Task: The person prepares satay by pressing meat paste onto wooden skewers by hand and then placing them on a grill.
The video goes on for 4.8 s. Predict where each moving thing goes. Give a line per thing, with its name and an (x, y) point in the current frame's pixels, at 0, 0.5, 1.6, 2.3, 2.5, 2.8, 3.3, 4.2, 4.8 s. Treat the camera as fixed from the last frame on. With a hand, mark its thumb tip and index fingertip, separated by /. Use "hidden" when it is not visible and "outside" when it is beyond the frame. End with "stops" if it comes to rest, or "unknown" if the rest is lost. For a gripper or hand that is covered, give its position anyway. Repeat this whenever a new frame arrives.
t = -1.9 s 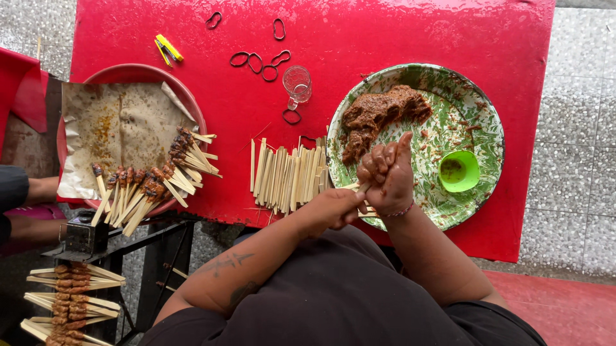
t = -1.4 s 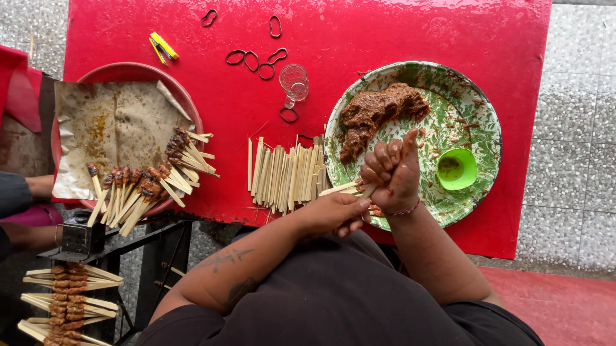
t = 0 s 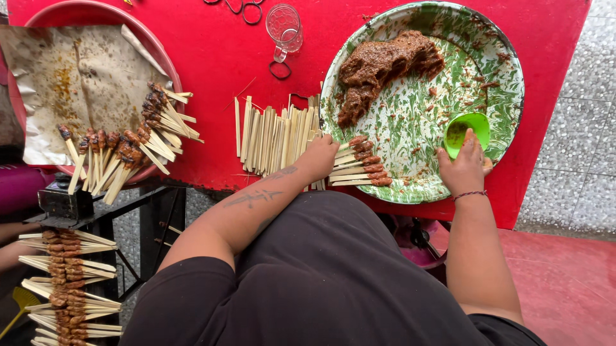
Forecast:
satay skewer: hidden hidden (269, 130) (273, 115) (291, 108) (334, 119) (362, 142) (374, 158) (372, 148)
left hand: (336, 159)/(337, 154) (288, 141)/(287, 132) (275, 154)/(266, 142) (272, 137)/(276, 129) (289, 136)/(289, 121) (326, 147)/(335, 145) (361, 159)/(361, 175) (372, 170)/(372, 191) (371, 163)/(372, 181)
right hand: (441, 154)/(470, 136) (386, 122)/(391, 113) (414, 94)/(401, 98) (384, 105)/(391, 101) (400, 92)/(393, 96) (394, 91)/(391, 101) (419, 90)/(394, 119) (446, 103)/(407, 127) (444, 106)/(397, 110)

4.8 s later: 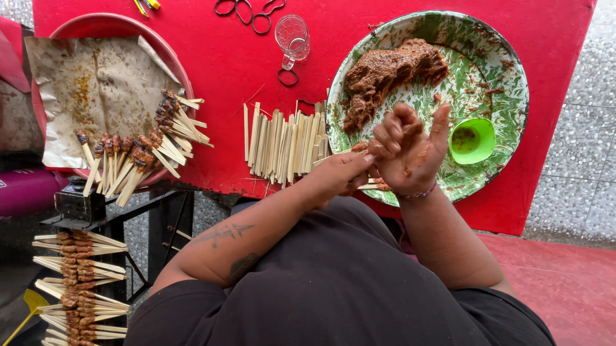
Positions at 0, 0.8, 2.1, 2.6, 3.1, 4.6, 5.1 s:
satay skewer: (378, 154) (380, 144) (337, 148) stops
satay skewer: hidden hidden hidden (278, 131) (313, 122) (365, 161) (372, 153)
left hand: (377, 168)/(379, 186) (364, 161)/(371, 163) (283, 159)/(275, 150) (287, 151)/(282, 147) (308, 142)/(318, 141) (366, 167)/(369, 185) (367, 165)/(368, 180)
right hand: (448, 113)/(402, 117) (435, 122)/(400, 124) (376, 122)/(378, 122) (394, 118)/(397, 121) (411, 104)/(406, 113) (417, 107)/(395, 126) (419, 109)/(386, 115)

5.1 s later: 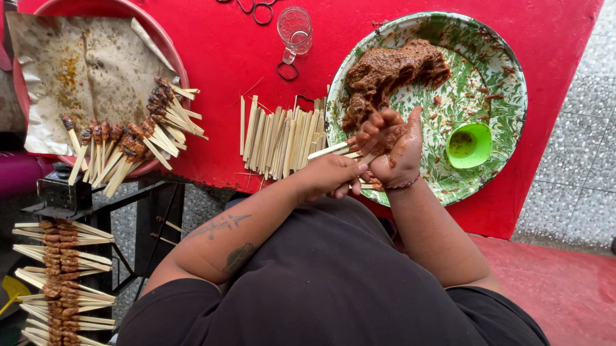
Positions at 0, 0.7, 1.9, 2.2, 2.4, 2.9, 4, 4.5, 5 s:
satay skewer: (372, 156) (337, 141) (330, 145) stops
satay skewer: hidden hidden hidden (275, 127) (273, 127) (316, 113) (374, 163) (383, 165) (383, 167)
left hand: (366, 167)/(366, 182) (331, 154)/(332, 146) (282, 154)/(272, 146) (280, 154)/(271, 145) (278, 151)/(272, 145) (310, 138)/(318, 135) (365, 175)/(364, 191) (373, 170)/(368, 188) (373, 173)/(372, 192)
right hand: (422, 114)/(388, 118) (440, 150)/(467, 137) (368, 130)/(373, 121) (367, 137)/(364, 130) (373, 135)/(371, 137) (400, 113)/(395, 121) (433, 118)/(401, 140) (460, 129)/(407, 128) (460, 128)/(394, 109)

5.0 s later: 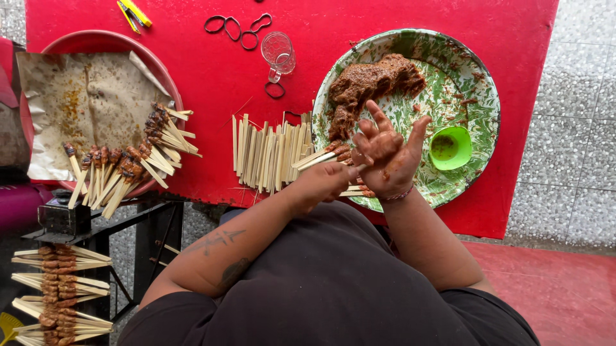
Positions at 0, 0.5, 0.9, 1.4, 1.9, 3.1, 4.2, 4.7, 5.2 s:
satay skewer: (364, 166) (364, 156) (354, 153) (320, 147) hidden hidden hidden hidden hidden
bunch of raw satay skewers: (332, 158) (332, 158) (332, 158) (332, 158) (343, 169) (95, 284) outside outside outside
left hand: (356, 173)/(357, 192) (351, 168)/(352, 183) (348, 174)/(349, 184) (315, 158)/(311, 160) (325, 180)/(318, 173) (138, 236)/(187, 206) outside outside outside
right hand: (428, 124)/(367, 111) (401, 124)/(388, 130) (386, 131)/(364, 132) (406, 152)/(396, 155) (408, 158)/(398, 159) (204, 184)/(166, 174) outside outside outside

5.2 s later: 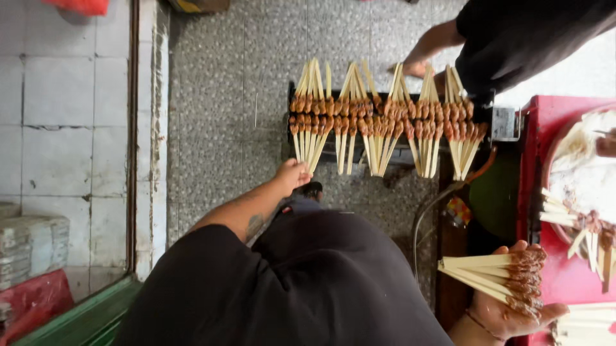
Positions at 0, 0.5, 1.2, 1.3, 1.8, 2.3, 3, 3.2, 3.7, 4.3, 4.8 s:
bunch of raw satay skewers: (499, 277) outside outside outside outside (319, 295) (220, 222) (205, 177) (166, 57) (138, 57) (157, 49)
bunch of grilled satay skewers: (311, 90) (311, 90) (311, 90) (322, 91) (318, 74) (264, 28) (315, 35) (323, 53) (327, 80) stops
left hand: (309, 169)/(306, 172) (248, 93)/(253, 86) (320, 69)/(338, 77) (317, 71)/(335, 79) (305, 60)/(321, 60) (241, 53)/(248, 70) (285, 32)/(279, 51) (295, 43)/(286, 60) (320, 62)/(304, 64) (336, 71)/(328, 68) (381, 46)/(381, 55)
right hand: (581, 313)/(547, 245) outside outside outside (290, 340)/outside (317, 323)/(348, 299) (179, 232)/(233, 231) unknown

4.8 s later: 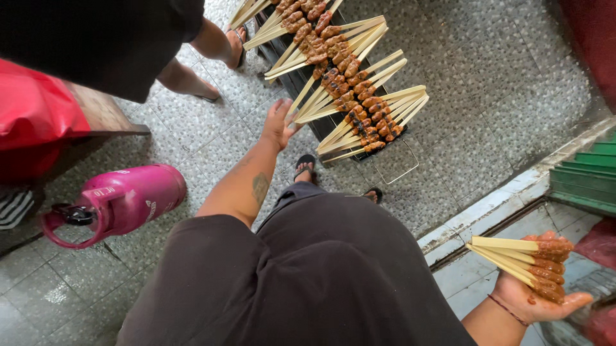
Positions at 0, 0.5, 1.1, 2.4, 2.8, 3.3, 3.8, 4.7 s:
bunch of raw satay skewers: (525, 263) (505, 271) (493, 267) (490, 262) (521, 256) (516, 238) (429, 213) (421, 208)
bunch of grilled satay skewers: (323, 98) (328, 89) (327, 80) (332, 93) (326, 93) stops
bunch of grilled satay skewers: (296, 57) (296, 57) (296, 57) (296, 57) (296, 57) (302, 50) (306, 36) (302, 52)
left hand: (291, 107)/(285, 107) (300, 115)/(297, 91) (308, 121)/(317, 119) (304, 93)/(304, 106) (273, 73)/(270, 74) (283, 70)/(279, 48) (288, 69)/(293, 79) (258, 39)/(260, 35)
right hand: (606, 304)/(580, 244) (581, 316)/(562, 253) (560, 310)/(546, 254) (550, 303)/(528, 254) (591, 293)/(560, 243) (582, 276)/(559, 227) (472, 254)/(467, 210) (462, 251)/(463, 205)

